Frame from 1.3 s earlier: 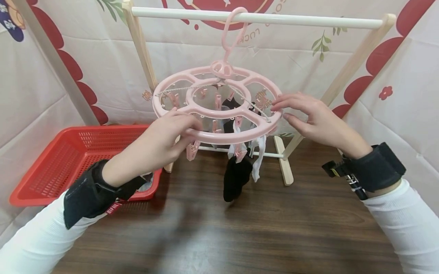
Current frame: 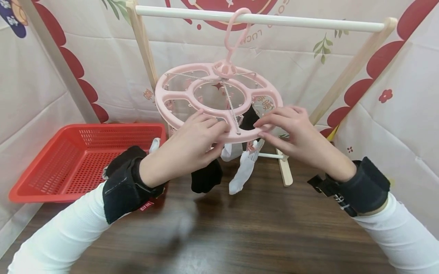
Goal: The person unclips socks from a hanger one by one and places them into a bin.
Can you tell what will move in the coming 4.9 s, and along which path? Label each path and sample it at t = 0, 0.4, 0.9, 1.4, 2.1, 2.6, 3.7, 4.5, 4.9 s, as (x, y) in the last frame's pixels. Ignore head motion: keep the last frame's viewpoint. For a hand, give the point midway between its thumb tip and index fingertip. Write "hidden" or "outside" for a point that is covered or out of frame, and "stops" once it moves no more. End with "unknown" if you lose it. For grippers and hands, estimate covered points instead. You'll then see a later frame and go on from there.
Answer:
pink round clip hanger: (219, 97) (219, 97) (226, 99) (232, 96) (234, 95) (230, 96) (231, 95) (227, 95) (226, 93)
white sock: (243, 171) (243, 171) (243, 171) (243, 171) (243, 171) (243, 171) (224, 174) (226, 179) (228, 180)
left hand: (231, 139) (232, 138) (222, 134) (212, 127) (193, 115) (194, 137) (225, 177) (228, 182) (229, 184)
right hand: (265, 133) (260, 135) (278, 122) (278, 125) (260, 133) (260, 130) (272, 127) (237, 149) (233, 148)

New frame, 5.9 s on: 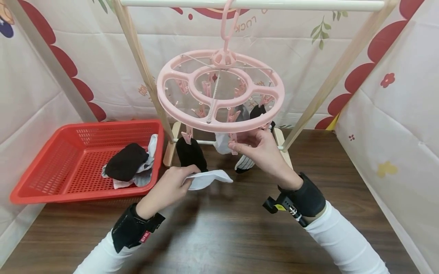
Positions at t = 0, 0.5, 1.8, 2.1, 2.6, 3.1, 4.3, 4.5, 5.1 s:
white sock: (208, 179) (195, 173) (144, 152) (131, 147) (114, 140) (108, 160) stops
left hand: (204, 178) (190, 171) (142, 151) (126, 147) (108, 140) (114, 142) (141, 161) (144, 163) (150, 168)
right hand: (238, 140) (243, 140) (250, 183) (251, 186) (253, 191) (256, 192) (280, 129) (274, 127) (274, 133)

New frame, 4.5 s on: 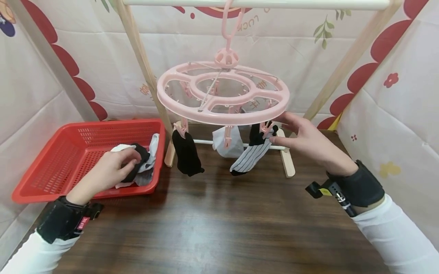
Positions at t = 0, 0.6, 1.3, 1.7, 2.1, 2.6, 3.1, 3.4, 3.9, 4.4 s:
black and white striped sock: (252, 153) (252, 153) (252, 153) (252, 153) (252, 153) (252, 153) (224, 173) (223, 174) (218, 178) (208, 176)
left hand: (146, 163) (152, 167) (167, 177) (179, 176) (200, 176) (221, 170) (224, 174) (223, 174) (217, 178) (204, 175)
right hand: (276, 127) (276, 133) (269, 140) (263, 144) (257, 145) (247, 147) (240, 148) (241, 146) (245, 144) (251, 143)

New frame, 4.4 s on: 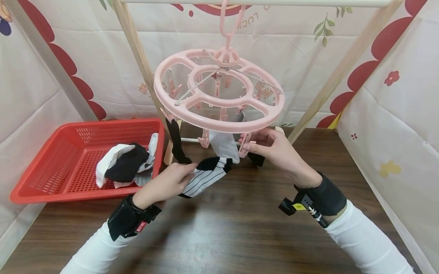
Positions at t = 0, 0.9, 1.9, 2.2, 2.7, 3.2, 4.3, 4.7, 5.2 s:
pink round clip hanger: (219, 87) (223, 86) (226, 89) (226, 89) (226, 89) (226, 89) (227, 90) stops
black and white striped sock: (206, 176) (161, 157) (129, 145) (119, 142) (125, 151) stops
left hand: (204, 175) (157, 151) (123, 137) (112, 135) (113, 140) (146, 151) (203, 173) (217, 169) (219, 158)
right hand: (250, 142) (260, 143) (262, 158) (264, 161) (265, 162) (253, 150) (244, 111) (245, 110) (253, 113)

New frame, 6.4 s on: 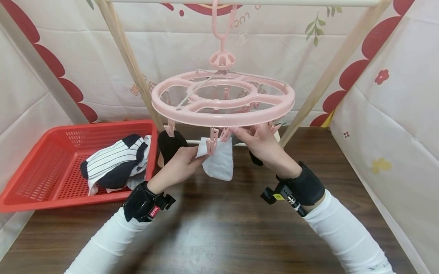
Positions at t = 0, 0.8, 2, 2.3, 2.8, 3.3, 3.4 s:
white sock: (217, 158) (209, 162) (195, 166) (182, 167) (149, 151) (121, 141) (114, 139)
left hand: (215, 157) (211, 158) (196, 161) (182, 162) (147, 146) (114, 132) (111, 131)
right hand: (239, 120) (242, 121) (251, 156) (260, 160) (267, 162) (272, 163) (273, 163)

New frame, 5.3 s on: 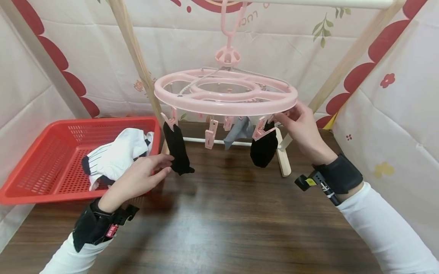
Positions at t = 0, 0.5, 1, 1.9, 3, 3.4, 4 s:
black sock: (264, 145) (264, 145) (264, 145) (264, 145) (264, 145) (226, 180) (219, 185)
left hand: (180, 165) (182, 168) (185, 171) (189, 175) (232, 174) (229, 176) (222, 179)
right hand: (280, 107) (288, 116) (294, 123) (283, 135) (254, 141) (247, 145) (251, 143)

